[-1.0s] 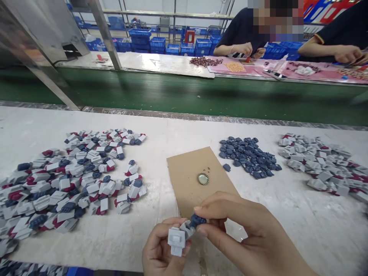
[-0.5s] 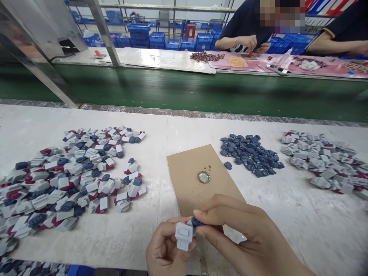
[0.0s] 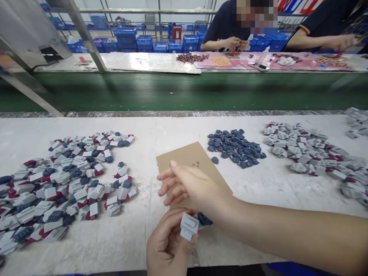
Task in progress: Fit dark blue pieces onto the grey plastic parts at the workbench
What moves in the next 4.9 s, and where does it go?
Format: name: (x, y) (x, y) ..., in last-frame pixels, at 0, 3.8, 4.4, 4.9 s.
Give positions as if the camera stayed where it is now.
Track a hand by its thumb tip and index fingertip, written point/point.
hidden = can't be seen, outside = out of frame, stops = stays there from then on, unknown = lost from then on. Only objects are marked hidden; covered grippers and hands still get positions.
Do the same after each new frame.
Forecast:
grey plastic part with red insert: hidden (235, 201) (171, 212) (156, 204)
left hand: (199, 227)/(193, 214) (118, 170)/(115, 144) (177, 215)/(169, 207) (156, 202)/(161, 196)
right hand: (165, 160)/(158, 181) (246, 198)/(235, 190) (234, 173)/(231, 164) (257, 167)/(253, 160)

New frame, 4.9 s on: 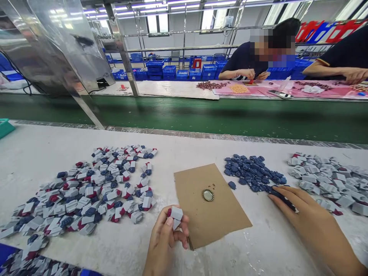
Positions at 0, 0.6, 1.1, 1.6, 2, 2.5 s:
grey plastic part with red insert: (175, 216) (162, 218) (169, 233) (179, 242) (169, 226) (174, 227)
dark blue plastic piece: hidden (266, 197) (247, 208) (234, 204) (226, 207) (222, 195)
left hand: (176, 214)/(180, 209) (155, 216)/(161, 210) (158, 221)/(171, 214) (172, 235)/(187, 233) (177, 228)/(178, 218) (183, 228)/(183, 219)
right hand: (276, 198)/(272, 189) (265, 202)/(263, 196) (245, 213)/(238, 201) (236, 208)/(230, 196) (228, 214)/(221, 203) (226, 198)/(218, 190)

